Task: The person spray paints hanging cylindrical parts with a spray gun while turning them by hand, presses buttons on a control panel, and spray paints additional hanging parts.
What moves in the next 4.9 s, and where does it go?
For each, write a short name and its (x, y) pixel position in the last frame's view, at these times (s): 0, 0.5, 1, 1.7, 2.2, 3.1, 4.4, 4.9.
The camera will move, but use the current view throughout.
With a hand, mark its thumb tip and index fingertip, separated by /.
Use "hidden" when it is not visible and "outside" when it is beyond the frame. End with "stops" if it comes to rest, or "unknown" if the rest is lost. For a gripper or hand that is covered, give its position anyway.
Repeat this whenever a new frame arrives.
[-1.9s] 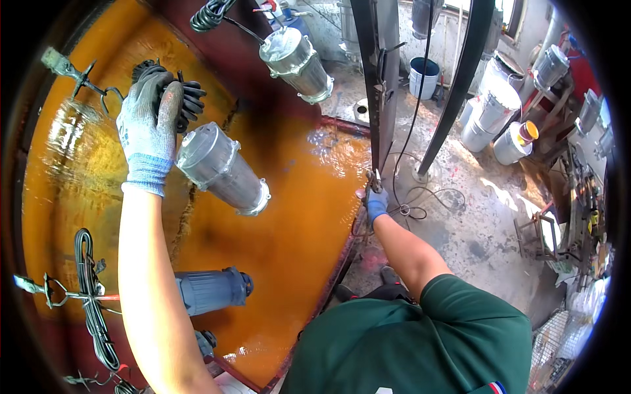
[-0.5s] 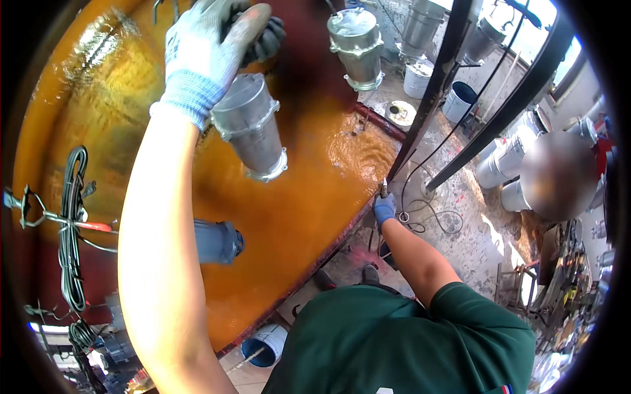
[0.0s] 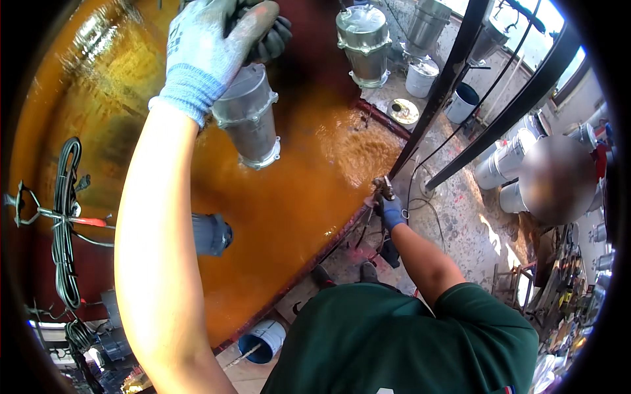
metal paint spray gun: (383, 189) (380, 189) (390, 191) (391, 197) (400, 197) (394, 212) (430, 180) (436, 193)
cylindrical pump with coiled black cable: (246, 116) (269, 102) (293, 105) (279, 101) (336, 103) (349, 114) (309, 114) (300, 118)
left hand: (257, 13)/outside outside outside (127, 48)/(130, 46) (222, 41)/(218, 16) outside (151, 46)/(156, 50) (150, 73)/(148, 64)
right hand: (377, 191)/(377, 192) (377, 193)/(374, 192) (388, 198)/(387, 197) (393, 206)/(394, 206) (403, 207)/(401, 205) (399, 217)/(399, 217) (427, 197)/(427, 196) (442, 198)/(438, 194)

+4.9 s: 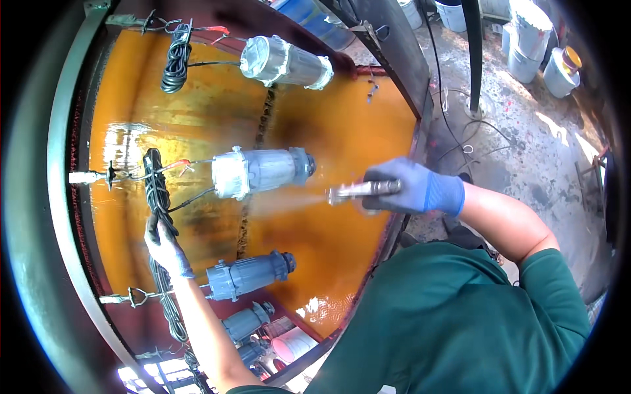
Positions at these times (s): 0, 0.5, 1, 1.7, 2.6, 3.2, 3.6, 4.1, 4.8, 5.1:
metal paint spray gun: (364, 191) (364, 176) (374, 179) (380, 167) (372, 162) (384, 185) (386, 175) (374, 172) (391, 191) (397, 179)
cylindrical pump with coiled black cable: (262, 170) (257, 169) (263, 169) (262, 171) (271, 184) (263, 188) (267, 186) (273, 191) (268, 184) (272, 181)
left hand: (159, 222)/(155, 215) (163, 222)/(157, 217) (163, 219)/(159, 214) (162, 221)/(160, 217) (156, 215)/(158, 211) (154, 219)/(155, 211) (149, 213)/(142, 205) (164, 125)/(154, 116) (171, 133)/(161, 124) (165, 147)/(156, 137)
right hand: (368, 196)/(372, 187) (363, 202)/(367, 190) (374, 197)/(380, 186) (381, 181)/(385, 179) (372, 180)/(377, 175) (387, 195)/(391, 191) (387, 185)/(387, 181) (377, 182)/(379, 177) (397, 195)/(400, 186) (400, 186)/(404, 178)

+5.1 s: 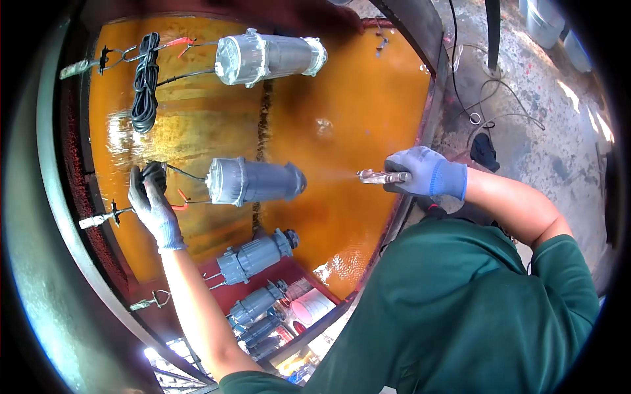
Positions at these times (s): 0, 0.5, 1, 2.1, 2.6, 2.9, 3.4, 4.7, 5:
metal paint spray gun: (384, 177) (385, 154) (383, 171) (370, 146) (359, 160) (367, 179) (367, 146) (321, 104) (304, 112)
cylindrical pump with coiled black cable: (255, 181) (261, 168) (260, 159) (246, 166) (243, 164) (246, 163) (245, 158) (142, 142) (139, 190)
left hand: (145, 177)/(136, 166) (144, 206)/(135, 194) (151, 232)/(144, 223) (159, 253)/(153, 251) (160, 253)/(153, 252) (159, 254)/(152, 255) (159, 252)/(152, 253) (138, 212)/(135, 201) (141, 227)/(137, 216)
right hand: (387, 186)/(393, 175) (389, 170)/(393, 163) (386, 178)/(392, 168) (371, 165)/(379, 159) (365, 177)/(369, 167) (373, 185)/(374, 174) (368, 165)/(374, 160) (332, 126)/(335, 117) (316, 132)/(318, 125)

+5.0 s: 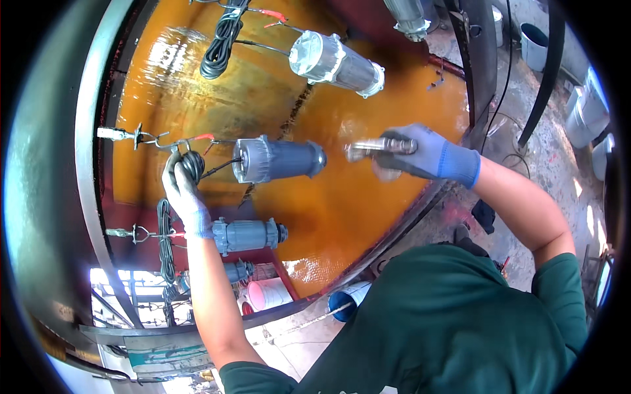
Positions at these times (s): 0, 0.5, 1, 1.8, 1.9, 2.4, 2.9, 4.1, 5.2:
metal paint spray gun: (381, 149) (374, 159) (344, 118) (327, 121) (315, 93) (307, 92) (308, 93) (263, 118) (208, 101)
cylindrical pump with coiled black cable: (278, 161) (275, 152) (233, 174) (187, 190) (187, 190) (187, 190) (187, 190) (199, 191) (211, 185)
left hand: (176, 165)/(177, 153) (172, 187)/(171, 179) (167, 194)/(168, 188) (254, 227)/(256, 223) (302, 248)/(305, 246) (370, 308)/(372, 310) (249, 242)/(241, 238) (171, 182)/(170, 177) (175, 198)/(173, 191)
right hand: (383, 171)/(385, 165) (369, 175)/(373, 172) (343, 141)/(354, 134) (328, 133)/(332, 121) (315, 120)/(314, 109) (314, 114)/(314, 103) (314, 106)/(312, 99) (268, 132)/(276, 121) (216, 116)/(217, 111)

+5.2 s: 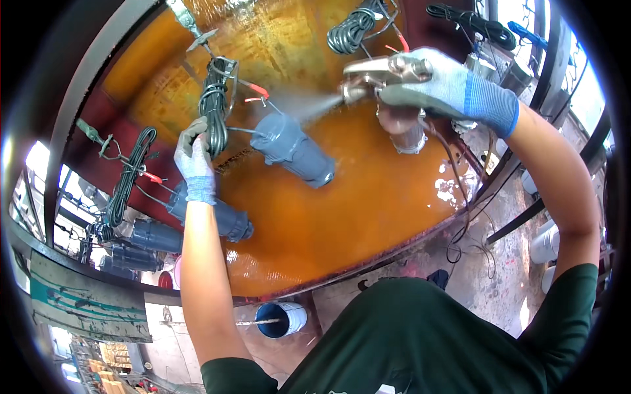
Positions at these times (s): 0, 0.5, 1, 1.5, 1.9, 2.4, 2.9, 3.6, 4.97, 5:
metal paint spray gun: (385, 79) (411, 148) (431, 121) (412, 98) (377, 82) (376, 89) (382, 76) (270, 88) (287, 112) (284, 112)
cylindrical pump with coiled black cable: (293, 150) (303, 156) (312, 155) (285, 158) (279, 158) (295, 148) (283, 152) (243, 186) stops
left hand: (202, 135)/(204, 126) (183, 137)/(188, 123) (189, 126)/(190, 116) (198, 112)/(193, 106) (225, 111)/(230, 106) (226, 121)/(217, 113) (234, 113)/(228, 108) (293, 307)/(297, 309) (172, 177)/(163, 156) (175, 174)/(167, 152)
right hand: (388, 98)/(375, 92) (418, 161)/(410, 149) (426, 140)/(421, 130) (413, 115)/(404, 110) (380, 102)/(366, 96) (380, 97)/(387, 95) (382, 97)/(374, 93) (276, 115)/(294, 116) (281, 134)/(289, 125) (281, 142)/(282, 130)

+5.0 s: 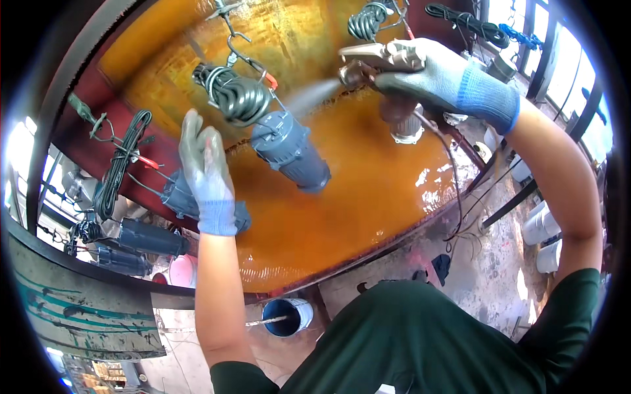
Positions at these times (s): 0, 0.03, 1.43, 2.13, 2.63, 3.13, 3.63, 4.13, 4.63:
metal paint spray gun: (380, 65) (377, 65) (412, 97) (432, 177) (429, 178) (430, 200) (425, 191) (444, 236) (437, 248)
cylindrical pump with coiled black cable: (290, 151) (290, 151) (288, 148) (312, 141) (296, 157) (296, 157) (296, 157) (296, 157) (291, 162)
left hand: (208, 137)/(191, 117) (213, 133)/(198, 112) (229, 111)/(211, 89) (282, 129)/(253, 99) (347, 364)/(348, 365) (356, 355)/(355, 354) (342, 338)/(339, 337) (220, 140)/(205, 128) (198, 87)/(194, 86)
right hand: (379, 82)/(372, 80) (377, 90)/(364, 84) (416, 119)/(407, 107) (436, 187)/(432, 183) (431, 192)/(430, 189) (437, 210)/(437, 204) (430, 201)/(429, 195) (437, 246)/(440, 240) (432, 256)/(434, 247)

